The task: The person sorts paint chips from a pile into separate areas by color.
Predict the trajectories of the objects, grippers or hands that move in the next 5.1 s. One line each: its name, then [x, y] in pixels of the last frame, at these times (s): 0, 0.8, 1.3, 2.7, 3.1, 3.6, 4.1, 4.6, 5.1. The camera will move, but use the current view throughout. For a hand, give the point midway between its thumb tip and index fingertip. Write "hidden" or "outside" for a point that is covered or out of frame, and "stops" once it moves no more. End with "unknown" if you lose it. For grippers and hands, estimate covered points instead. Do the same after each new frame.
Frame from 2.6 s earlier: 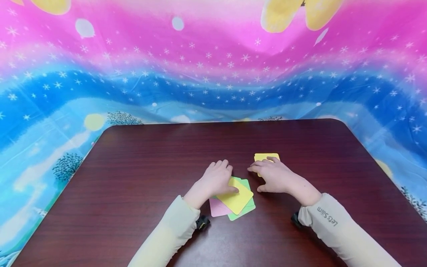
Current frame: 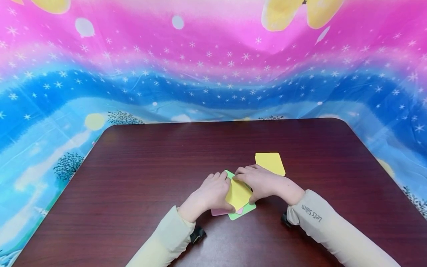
yellow paint chip: [238, 194] [240, 191] [240, 189] [255, 175] [258, 171] [264, 167] [268, 165] [270, 164] [271, 164]
left hand: [232, 199] [238, 197] [236, 194] [249, 179] [253, 173] [259, 169] [263, 166] [266, 167] [266, 168]
right hand: [243, 192] [244, 193] [244, 189] [261, 176] [264, 171] [270, 167] [274, 165] [278, 165] [279, 166]

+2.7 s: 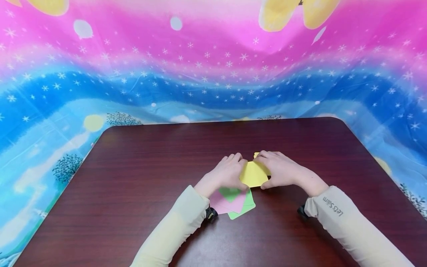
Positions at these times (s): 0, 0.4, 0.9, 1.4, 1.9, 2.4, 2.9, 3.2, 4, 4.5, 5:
yellow paint chip: [254, 174] [257, 170] [263, 166] [266, 164] [269, 162] stops
left hand: [248, 178] [252, 172] [258, 168] [262, 166] [265, 166] [265, 167] [265, 167] [262, 167] [243, 166] [234, 175] [229, 186]
right hand: [260, 175] [263, 170] [269, 166] [272, 164] [276, 164] [277, 166] [277, 166] [277, 166] [267, 168] [255, 173] [247, 179]

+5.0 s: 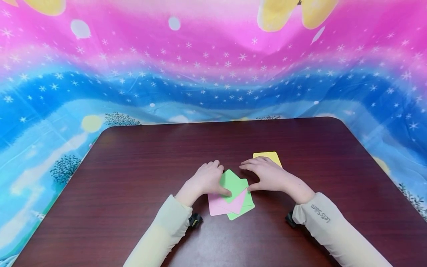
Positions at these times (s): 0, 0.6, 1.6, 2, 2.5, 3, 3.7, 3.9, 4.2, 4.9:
green paint chip: [232, 185] [232, 185] [232, 187] [233, 186] [232, 181] [230, 173] [227, 163] stops
left hand: [228, 186] [225, 191] [229, 192] [230, 193] [229, 185] [229, 175] [226, 164] stops
right hand: [246, 180] [240, 183] [239, 185] [240, 185] [238, 180] [237, 173] [235, 162] stops

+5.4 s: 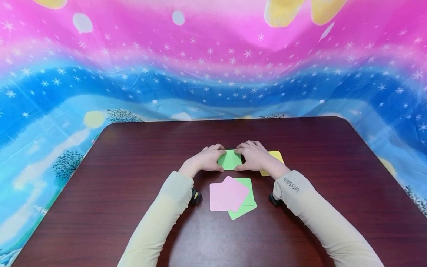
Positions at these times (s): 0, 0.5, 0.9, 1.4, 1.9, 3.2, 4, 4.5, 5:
left hand: [228, 161] [228, 162] [228, 161] [228, 162] [227, 168] [230, 191] [231, 195] [231, 193] [232, 189]
right hand: [237, 161] [237, 161] [237, 162] [238, 162] [239, 166] [238, 189] [238, 199] [240, 199] [238, 195]

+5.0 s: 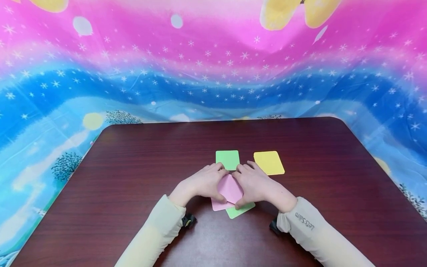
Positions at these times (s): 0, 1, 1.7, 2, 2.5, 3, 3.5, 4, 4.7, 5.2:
pink paint chip: [230, 189] [214, 177] [202, 172] [199, 171] [193, 170] stops
left hand: [230, 188] [214, 177] [202, 172] [198, 171] [193, 171] [192, 173] [192, 173] [194, 172] [203, 176] [211, 181]
right hand: [236, 194] [222, 181] [211, 177] [207, 175] [201, 174] [200, 175] [201, 175] [206, 174] [216, 180] [225, 182]

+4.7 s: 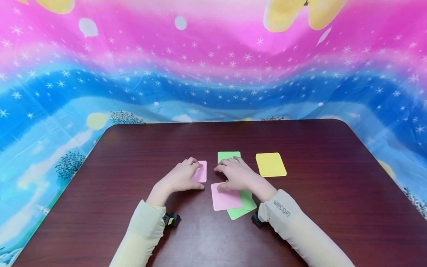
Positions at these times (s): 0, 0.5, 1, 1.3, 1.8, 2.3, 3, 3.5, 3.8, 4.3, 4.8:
pink paint chip: [226, 197] [226, 197] [226, 197] [227, 196] [227, 196] [227, 196] [227, 195] [225, 190] [222, 187] [215, 180] [209, 176]
left hand: [205, 177] [213, 181] [218, 188] [220, 193] [220, 198] [221, 199] [221, 197] [219, 192] [216, 189] [210, 182] [203, 179]
right hand: [218, 180] [227, 183] [233, 192] [234, 194] [235, 196] [236, 195] [235, 195] [234, 193] [231, 190] [224, 183] [218, 179]

